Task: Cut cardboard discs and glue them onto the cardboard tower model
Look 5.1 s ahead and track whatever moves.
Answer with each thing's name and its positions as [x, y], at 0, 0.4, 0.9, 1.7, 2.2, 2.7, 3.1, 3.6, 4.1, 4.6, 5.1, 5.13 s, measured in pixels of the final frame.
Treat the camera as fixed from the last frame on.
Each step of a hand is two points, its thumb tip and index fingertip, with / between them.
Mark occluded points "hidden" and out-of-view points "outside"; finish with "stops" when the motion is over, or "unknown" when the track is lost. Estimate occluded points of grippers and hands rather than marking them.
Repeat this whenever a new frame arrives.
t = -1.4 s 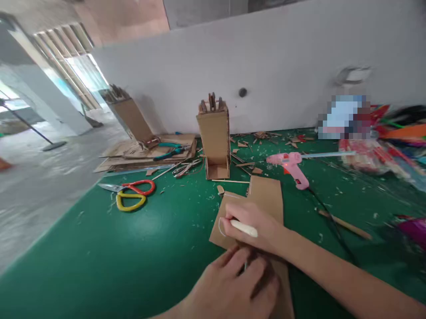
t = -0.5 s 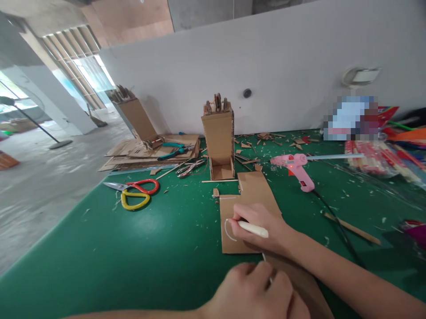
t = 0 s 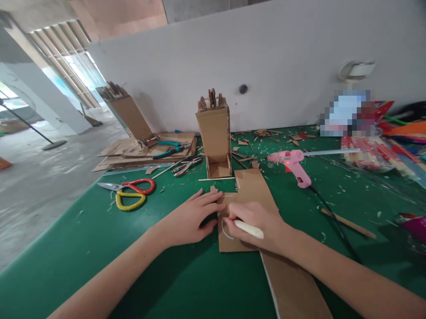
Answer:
white marker pen: [248, 229] [252, 231] [255, 232] [263, 233] [267, 233] [267, 232] [273, 232] [273, 231] [277, 232] [278, 232] [275, 235] [275, 235]
large notched cardboard sheet: [268, 232] [271, 232] [269, 227] [265, 209] [265, 205] [264, 202] [260, 200] [256, 198] [251, 200] [242, 201] [229, 208] [229, 208]
left hand: [213, 223]/[227, 210] [218, 223]/[226, 212] [221, 224]/[224, 213] [227, 228]/[224, 217] [230, 230]/[221, 210] [233, 232]/[240, 192] [242, 236]/[238, 195] [234, 240]/[241, 192] [238, 241]/[240, 191] [245, 242]/[235, 193] [241, 241]/[221, 206] [240, 244]/[221, 206]
right hand: [229, 220]/[238, 226] [232, 220]/[241, 227] [234, 220]/[245, 227] [243, 219]/[253, 225] [247, 220]/[256, 227] [247, 219]/[257, 227] [253, 217]/[262, 225] [253, 216]/[262, 226] [255, 215]/[264, 226] [256, 215]/[265, 226] [254, 217]/[264, 229] [254, 218]/[264, 229]

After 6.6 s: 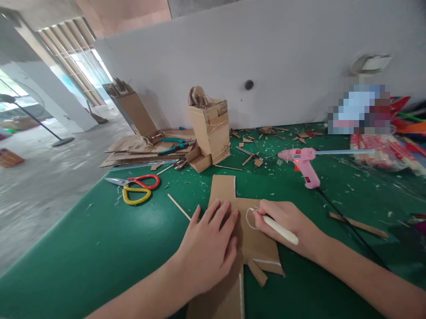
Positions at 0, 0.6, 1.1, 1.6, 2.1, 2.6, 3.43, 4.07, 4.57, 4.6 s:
white marker pen: [280, 229] [278, 229] [298, 195] [279, 184] [272, 174] [286, 176] stops
large notched cardboard sheet: [235, 251] [236, 255] [245, 252] [239, 237] [239, 246] [239, 246] [240, 238] [245, 239] [247, 235] [247, 235]
left hand: [235, 237]/[239, 213] [239, 238]/[238, 206] [243, 237]/[234, 210] [293, 288]/[286, 285] [189, 183]/[197, 174] [202, 174]/[202, 160] [215, 165]/[213, 166] [213, 245]/[217, 201] [164, 186]/[157, 188] [163, 186]/[154, 191]
right hand: [259, 212]/[268, 223] [258, 212]/[268, 224] [272, 182]/[279, 192] [269, 182]/[267, 176] [277, 190]/[268, 185] [256, 212]/[259, 189] [259, 224]/[252, 186] [235, 174]/[234, 179] [264, 168]/[253, 162] [267, 169]/[255, 163]

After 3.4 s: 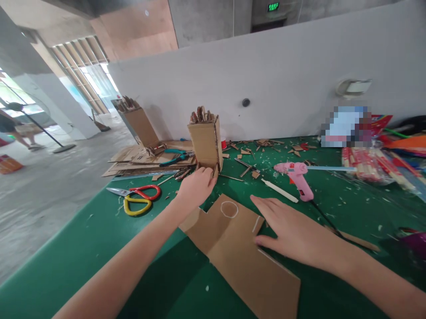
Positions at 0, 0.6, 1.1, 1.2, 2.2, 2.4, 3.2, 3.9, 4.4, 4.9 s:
large notched cardboard sheet: [238, 250] [243, 252] [245, 248] [245, 248] [245, 248] [245, 248] [249, 248] [228, 219] [177, 152] [193, 163]
red and yellow scissors: [134, 197] [134, 197] [133, 194] [133, 193] [240, 194] [256, 195] [263, 187] [306, 176] [272, 200] [267, 204]
left hand: [214, 178]/[213, 178] [212, 257]/[217, 213] [166, 197]/[158, 198] [164, 197]/[155, 201] [254, 259]/[244, 264] [261, 256]/[252, 262] [214, 217]/[213, 210] [218, 217]/[218, 199] [168, 164]/[162, 147] [179, 177]/[171, 162]
right hand: [256, 236]/[249, 198] [234, 186]/[233, 191] [260, 183]/[251, 175] [263, 183]/[252, 176] [253, 209]/[242, 206] [257, 216]/[250, 219] [257, 201]/[259, 199] [265, 193]/[279, 195] [282, 217]/[288, 213] unknown

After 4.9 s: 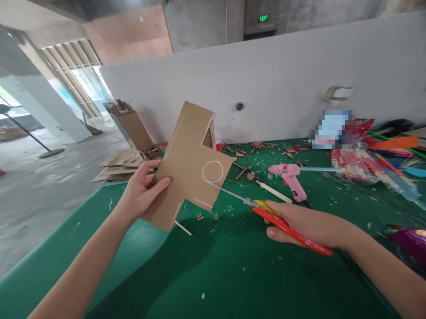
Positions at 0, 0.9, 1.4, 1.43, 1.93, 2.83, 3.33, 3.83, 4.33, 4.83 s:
large notched cardboard sheet: [187, 167] [184, 167] [192, 168] [192, 168] [153, 153] [214, 190] [183, 153] [195, 161] [196, 164] [197, 167]
red and yellow scissors: [261, 206] [258, 212] [257, 214] [257, 214] [262, 211] [303, 193] [287, 185] [261, 215] [258, 214] [255, 215]
left hand: [172, 181]/[165, 166] [165, 184]/[159, 169] [173, 190]/[166, 173] [173, 190]/[165, 173] [147, 171]/[140, 158] [242, 310]/[246, 287] [192, 196]/[192, 191] [199, 203]/[198, 200] [203, 207]/[203, 205] [204, 210]/[206, 209]

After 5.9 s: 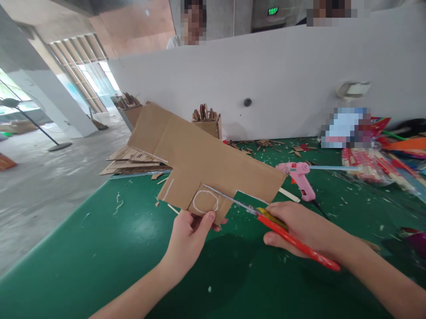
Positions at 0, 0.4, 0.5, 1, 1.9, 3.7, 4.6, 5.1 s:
large notched cardboard sheet: [205, 161] [204, 159] [203, 163] [207, 159] [184, 200] stops
red and yellow scissors: [264, 216] [262, 217] [261, 218] [262, 218] [269, 190] hidden [270, 191] [267, 194]
small cardboard piece with white circle: hidden hidden hidden hidden [185, 221] [211, 193] [218, 163] [223, 166]
left hand: [217, 211]/[219, 216] [214, 211]/[218, 214] [215, 210]/[219, 214] [218, 212]/[221, 213] [190, 227]/[182, 214] [212, 194]/[207, 191] [226, 166]/[218, 162] [231, 170]/[224, 167]
right hand: [257, 236]/[276, 232] [256, 234]/[279, 234] [258, 238]/[278, 235] [254, 234]/[279, 236] [270, 199]/[257, 215] unknown

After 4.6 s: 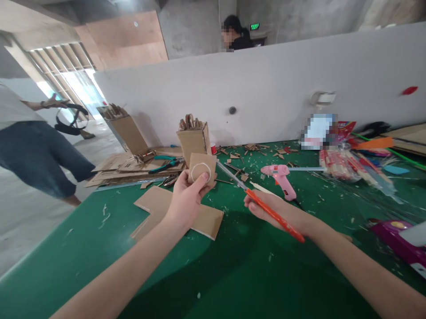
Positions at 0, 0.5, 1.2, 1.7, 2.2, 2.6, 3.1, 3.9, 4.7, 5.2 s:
red and yellow scissors: [252, 194] [249, 197] [248, 197] [248, 199] [248, 200] [249, 199] [249, 201] [248, 201] stops
small cardboard piece with white circle: [202, 170] [206, 173] [206, 174] [208, 174] [210, 174] [211, 176] [210, 177] [210, 179] [209, 180] [207, 180]
left hand: [209, 173]/[202, 169] [214, 176]/[208, 174] [214, 177]/[209, 176] [215, 177]/[207, 176] [215, 178]/[208, 176] [218, 179]/[209, 177] [219, 179]/[210, 177] [218, 185]/[212, 182] [218, 179]/[218, 184] [214, 175]/[213, 182]
right hand: [244, 208]/[246, 208] [244, 214]/[245, 210] [241, 212]/[253, 214] [243, 217]/[251, 216] [242, 213]/[260, 219] [241, 213]/[255, 219] [241, 218]/[252, 222] [245, 219]/[252, 226] [240, 219]/[257, 225] [241, 221]/[253, 225]

